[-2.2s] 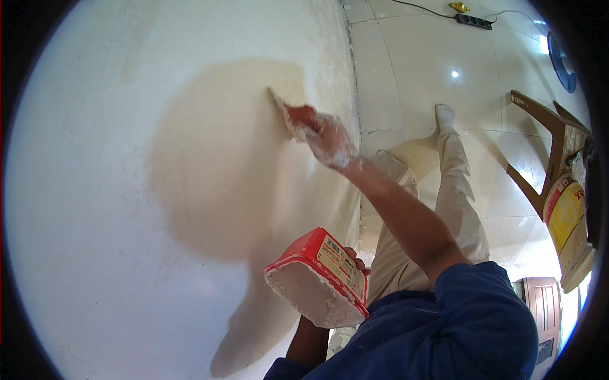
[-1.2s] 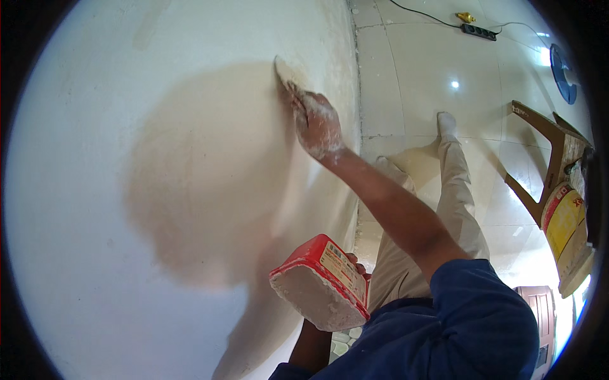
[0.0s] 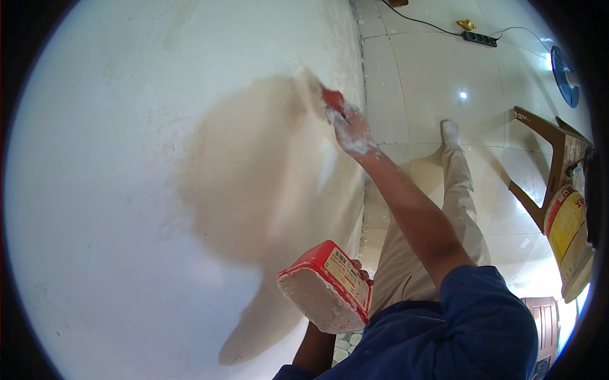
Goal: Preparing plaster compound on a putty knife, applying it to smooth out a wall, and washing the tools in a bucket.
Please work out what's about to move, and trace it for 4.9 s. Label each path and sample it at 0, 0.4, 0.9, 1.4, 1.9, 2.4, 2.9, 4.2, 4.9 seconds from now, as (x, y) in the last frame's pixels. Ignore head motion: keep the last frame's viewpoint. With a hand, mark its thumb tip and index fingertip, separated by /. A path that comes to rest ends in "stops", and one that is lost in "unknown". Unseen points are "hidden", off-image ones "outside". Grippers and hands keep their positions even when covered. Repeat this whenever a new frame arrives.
red putty knife: (325, 97) (294, 104) (305, 141) (327, 128) (308, 125) (307, 124) (304, 105) (238, 131) (247, 124)
red plastic plaster tub: (325, 287) (318, 280) (344, 282) (316, 308) stops
left hand: (324, 280)/(348, 260) (317, 273)/(342, 257) (343, 274)/(367, 251) (316, 302)/(339, 279) (314, 295)/(339, 276) stops
right hand: (328, 119)/(318, 105) (303, 127)/(301, 101) (316, 161)/(310, 139) (341, 138)/(335, 131) (314, 135)/(316, 128) (308, 130)/(317, 121) (312, 119)/(308, 100) (256, 152)/(242, 128) (261, 146)/(255, 121)

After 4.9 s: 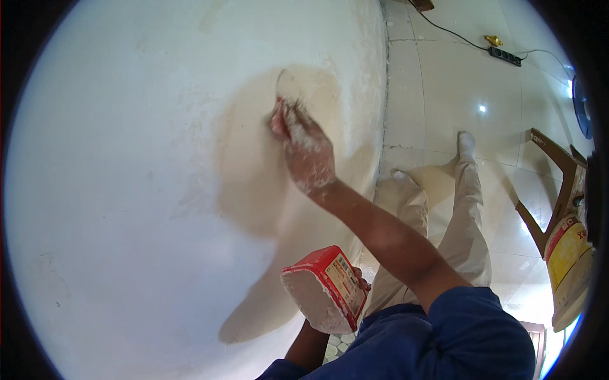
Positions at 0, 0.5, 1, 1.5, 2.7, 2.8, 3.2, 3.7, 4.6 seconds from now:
red putty knife: (281, 109) (342, 90) (318, 112) (336, 86) (326, 71) (314, 60) (324, 139) (341, 96) (335, 99)
red plastic plaster tub: (324, 290) (339, 295) (336, 290) (334, 288) (327, 291) (330, 290) (347, 302) (360, 306) (351, 278)
left hand: (325, 279)/(351, 266) (342, 280)/(366, 258) (335, 279)/(358, 257) (332, 278)/(357, 263) (328, 279)/(349, 262) (331, 279)/(352, 262) (349, 293)/(371, 272) (361, 297)/(383, 275) (349, 271)/(376, 257)
right hand: (292, 131)/(289, 107) (359, 111)/(346, 86) (331, 123)/(318, 112) (345, 96)/(335, 86) (341, 87)/(326, 70) (336, 70)/(322, 55) (335, 147)/(314, 132) (351, 108)/(338, 95) (338, 108)/(330, 95)

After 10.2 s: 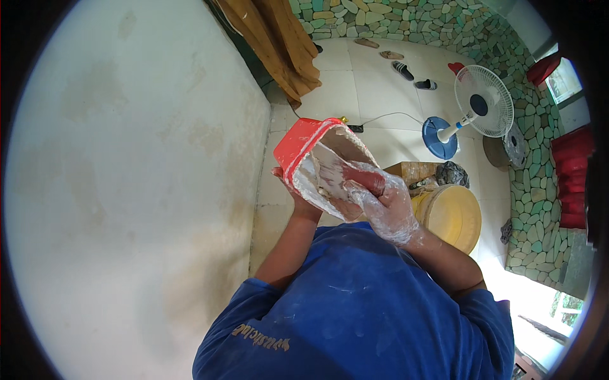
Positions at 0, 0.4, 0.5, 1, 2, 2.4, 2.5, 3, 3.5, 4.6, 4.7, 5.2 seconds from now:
red putty knife: (343, 176) (308, 181) (294, 185) (236, 206) outside (101, 16) (97, 19) (114, 1) (104, 10) (109, 6) outside (106, 4)
red plastic plaster tub: (297, 172) (275, 173) (263, 176) (214, 215) (112, 145) (121, 141) (121, 138) (125, 135) hidden (128, 118) stops
right hand: (352, 192)/(346, 175) (313, 192)/(311, 178) (299, 196)/(299, 178) (246, 205)/(243, 194) (136, 1)/outside (108, 18)/(102, 12) (107, 20)/(101, 15) (118, 1)/outside (109, 9)/(107, 8) (113, 7)/(115, 6) (122, 0)/outside (105, 8)/(106, 9)

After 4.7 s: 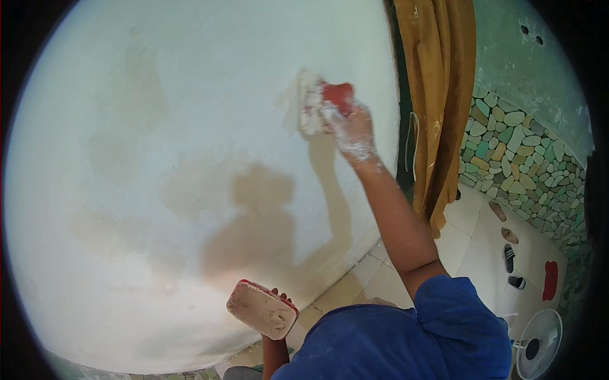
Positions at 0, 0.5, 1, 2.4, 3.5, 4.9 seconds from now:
red putty knife: (324, 101) (290, 100) (256, 159) (134, 262) (33, 274) hidden
red plastic plaster tub: (263, 309) (264, 306) (235, 326) (178, 364) hidden (170, 377)
left hand: (255, 306)/(274, 291) (254, 305)/(271, 289) (227, 324)/(241, 309) (174, 362)/(183, 355) unknown
right hand: (322, 109)/(324, 106) (287, 112)/(287, 115) (267, 156)/(265, 148) (136, 269)/(136, 260) (32, 287)/(31, 271) unknown

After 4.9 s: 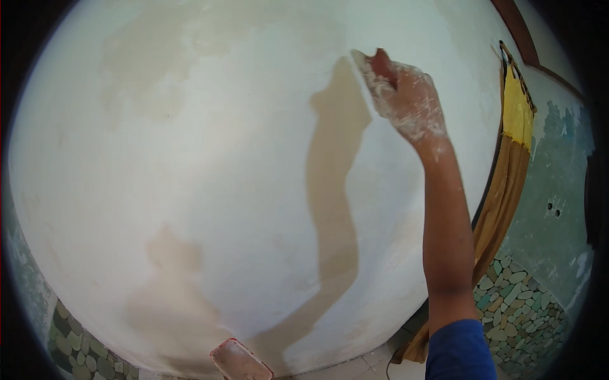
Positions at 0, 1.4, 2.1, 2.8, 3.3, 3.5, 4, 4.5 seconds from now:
red putty knife: (375, 78) (416, 73) (453, 242) (479, 263) (464, 270) (458, 275) (450, 292) (435, 306)
red plastic plaster tub: (241, 362) (230, 366) (275, 356) (414, 306) (425, 297) (425, 297) (427, 295) (402, 308)
left hand: (249, 359)/(260, 349) (256, 347)/(266, 336) (276, 348)/(286, 342) (410, 303)/(417, 299) (421, 296)/(427, 293) (421, 296)/(425, 293) (424, 292)/(427, 292) (400, 305)/(403, 307)
right hand: (370, 74)/(363, 70) (425, 75)/(415, 76) (459, 242)/(456, 237) (480, 263)/(479, 263) (464, 270)/(464, 269) (458, 274)/(458, 274) (451, 292)/(450, 292) (435, 307)/(434, 307)

